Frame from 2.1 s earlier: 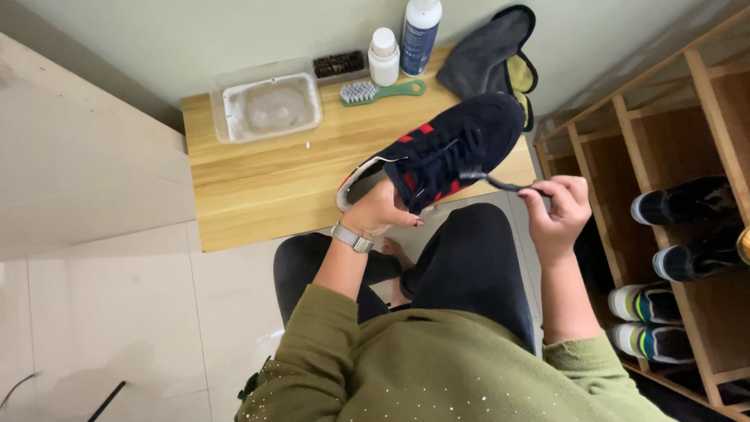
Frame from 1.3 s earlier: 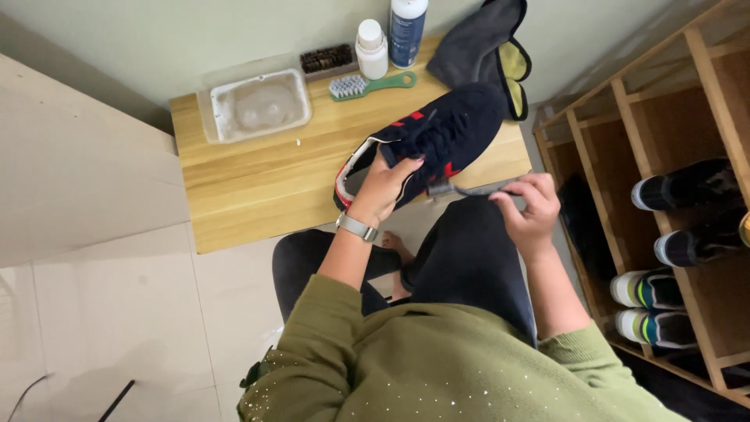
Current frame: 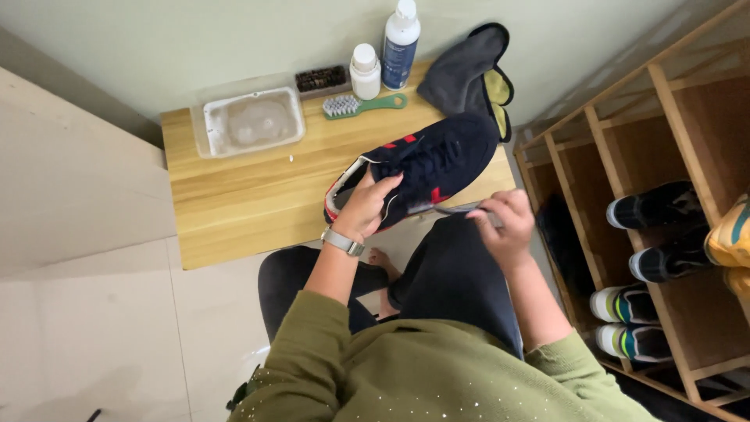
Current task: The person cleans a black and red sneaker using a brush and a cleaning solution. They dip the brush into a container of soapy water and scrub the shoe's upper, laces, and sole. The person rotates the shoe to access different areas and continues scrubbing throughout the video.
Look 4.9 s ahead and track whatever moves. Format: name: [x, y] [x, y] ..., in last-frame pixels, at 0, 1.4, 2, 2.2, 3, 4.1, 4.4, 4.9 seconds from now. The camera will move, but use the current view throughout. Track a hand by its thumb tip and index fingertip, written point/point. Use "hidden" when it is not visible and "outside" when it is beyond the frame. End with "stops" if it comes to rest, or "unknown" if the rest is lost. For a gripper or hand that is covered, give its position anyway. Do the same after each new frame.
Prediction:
black and red sneaker: [415, 170] [417, 174] [411, 170] [409, 172] [420, 193] [417, 182] stops
black toothbrush: [457, 210] [476, 193] [486, 188] [465, 204] [506, 181] [465, 198] [450, 201] [472, 185]
left hand: [403, 174]/[394, 151] [411, 192]/[400, 160] [407, 186]/[397, 159] [400, 183]/[394, 159] [433, 230]/[427, 197] [399, 197]/[417, 173] [396, 197]/[416, 176] [392, 192]/[413, 170]
right hand: [468, 208]/[479, 206] [484, 190]/[494, 190] [496, 187]/[502, 193] [472, 202]/[481, 202] [517, 177]/[515, 186] [471, 190]/[480, 199] [451, 199]/[460, 202] [477, 183]/[482, 190]

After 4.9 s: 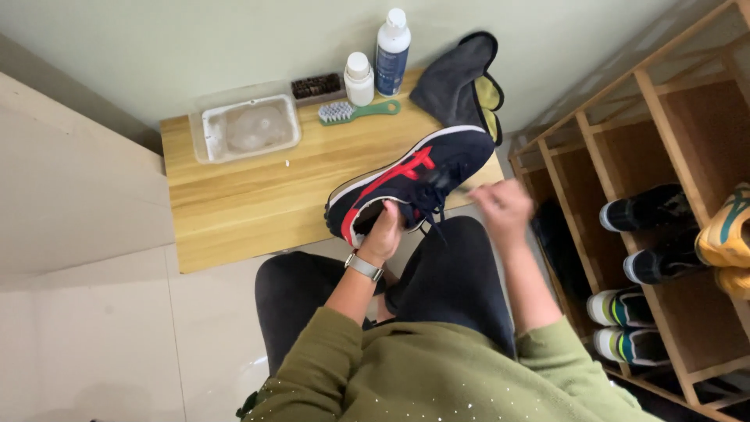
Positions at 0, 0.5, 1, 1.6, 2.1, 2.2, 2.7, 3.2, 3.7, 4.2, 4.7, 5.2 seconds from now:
black and red sneaker: [410, 184] [410, 182] [411, 183] [410, 180] [413, 185] [412, 186] [413, 187] [414, 181] [416, 179] [416, 181] [418, 189] [397, 195]
black toothbrush: [466, 190] [463, 190] [477, 179] [461, 184] [469, 179] [445, 196] [484, 181] [481, 179] [480, 177] [474, 172] [309, 107] [303, 123]
left hand: [389, 197]/[409, 175] [387, 195]/[410, 178] [391, 196]/[413, 178] [391, 191]/[416, 175] [388, 195]/[409, 178] [390, 198]/[410, 182] [393, 197]/[411, 180] [391, 184]/[420, 167] [399, 187]/[424, 170] [397, 201]/[403, 183] [408, 191]/[418, 177] [411, 193]/[421, 175]
right hand: [471, 188]/[477, 195] [473, 188]/[479, 195] [482, 177]/[486, 185] [467, 185]/[475, 194] [479, 179]/[487, 189] [453, 196]/[466, 200] [492, 170]/[495, 199] [512, 164]/[508, 188] [505, 162]/[503, 185] [488, 155]/[483, 182] [336, 105]/[323, 98] [322, 114]/[313, 116]

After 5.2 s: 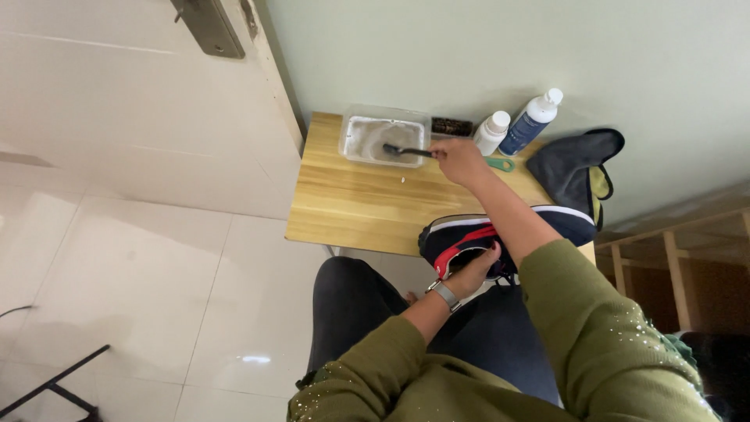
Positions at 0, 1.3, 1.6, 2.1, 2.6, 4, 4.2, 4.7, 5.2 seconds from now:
black and red sneaker: [490, 240] [497, 240] [491, 233] [502, 231] [505, 234] [499, 236] [500, 234] stops
black toothbrush: [420, 152] [441, 146] [572, 216] [560, 238] [562, 240] [554, 246] [558, 247] [558, 246] [570, 241]
left hand: [507, 242]/[517, 231] [489, 242]/[497, 245] [462, 226]/[491, 217] [476, 231]/[501, 221] [484, 237]/[507, 226] [475, 238]/[505, 230] [477, 234]/[504, 226] [480, 236]/[504, 225] [477, 228]/[504, 221]
right hand: [440, 150]/[430, 150] [471, 150]/[465, 150] [591, 218]/[586, 212] [596, 222]/[586, 242] [600, 227]/[590, 247] [601, 227]/[601, 240] [597, 231]/[585, 252] [603, 237]/[588, 257] [607, 231]/[592, 255]

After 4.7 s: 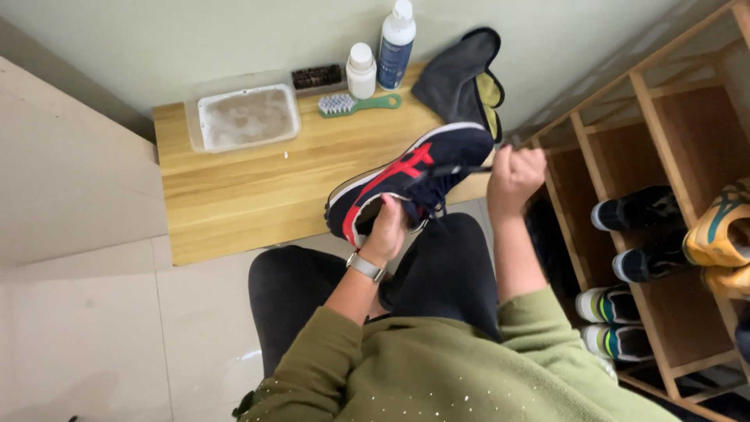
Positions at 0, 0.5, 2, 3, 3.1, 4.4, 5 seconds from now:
black toothbrush: [471, 170] [481, 161] [484, 176] [482, 175] [506, 163] [492, 174] [508, 172]
left hand: [389, 189]/[412, 167] [382, 183]/[409, 163] [404, 181]/[416, 174] [399, 189]/[413, 181] [399, 189]/[414, 180] [390, 200]/[403, 191] [394, 204]/[405, 195]
right hand: [510, 148]/[500, 173] [512, 140]/[504, 169] [506, 161]/[498, 188] [503, 158]/[502, 178] [528, 150]/[520, 174] [496, 178]/[489, 171] [475, 165]/[477, 168]

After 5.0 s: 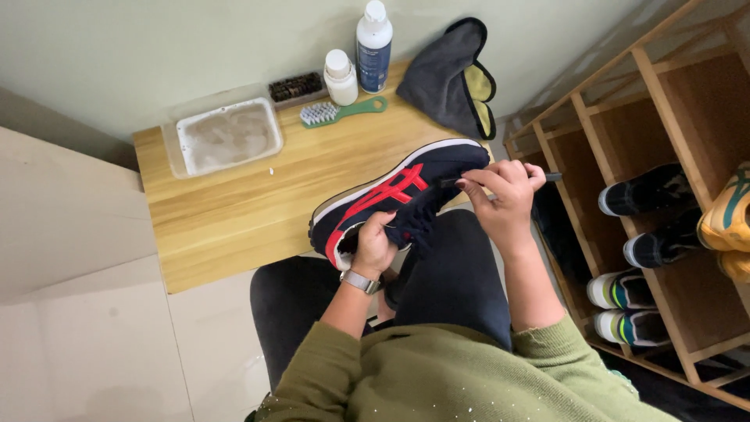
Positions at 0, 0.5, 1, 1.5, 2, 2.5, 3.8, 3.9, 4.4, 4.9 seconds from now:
black toothbrush: [498, 181] [495, 179] [494, 180] [498, 182] [501, 182] [503, 181] [493, 184] [459, 201] [471, 191] [480, 186]
left hand: [388, 214]/[399, 204] [385, 215]/[396, 207] [392, 207]/[405, 199] [387, 212]/[398, 206] [391, 213]/[400, 206] [393, 213]/[402, 208] [386, 199]/[422, 185] [388, 201]/[420, 190] [383, 198]/[418, 177] [383, 196]/[411, 174]
right hand: [463, 175]/[465, 178] [448, 180]/[459, 180] [447, 177]/[457, 181] [451, 179]/[456, 184] [458, 172]/[466, 183] [466, 172]/[480, 185] [447, 178]/[460, 183] [403, 211]/[414, 212] [429, 184]/[450, 194] [437, 177]/[450, 187]

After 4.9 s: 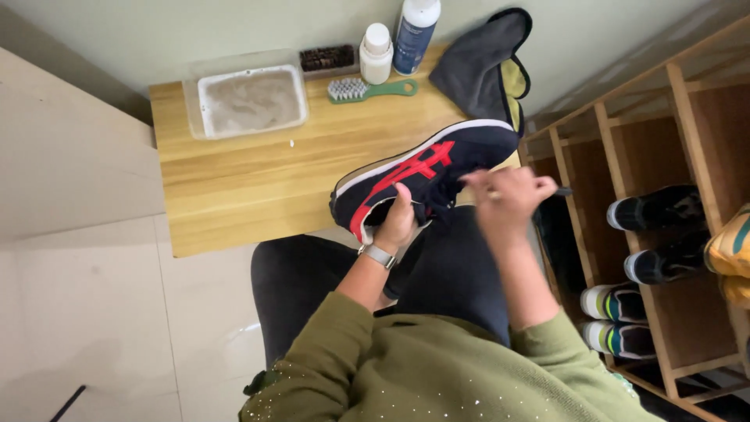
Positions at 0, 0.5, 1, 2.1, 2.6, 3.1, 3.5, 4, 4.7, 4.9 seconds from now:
black and red sneaker: [422, 175] [425, 179] [427, 183] [428, 198] [429, 201] [423, 191] [415, 180] stops
black toothbrush: [510, 185] [520, 181] [539, 187] [533, 194] [520, 197] [535, 196] [542, 176] [532, 177] [523, 179] [541, 170]
left hand: [405, 183]/[435, 165] [400, 182]/[433, 167] [406, 190]/[423, 183] [447, 213]/[453, 200] [448, 217]/[454, 206] [436, 222]/[439, 210] [422, 211]/[426, 198] [425, 213]/[428, 202] [429, 214]/[432, 203] [431, 215]/[436, 206]
right hand: [467, 170]/[478, 182] [480, 166]/[489, 172] [500, 166]/[505, 177] [489, 175]/[500, 190] [481, 181]/[487, 194] [501, 173]/[504, 185] [512, 155]/[516, 162] [500, 158]/[504, 167] [488, 157]/[490, 169] [498, 155]/[509, 162]

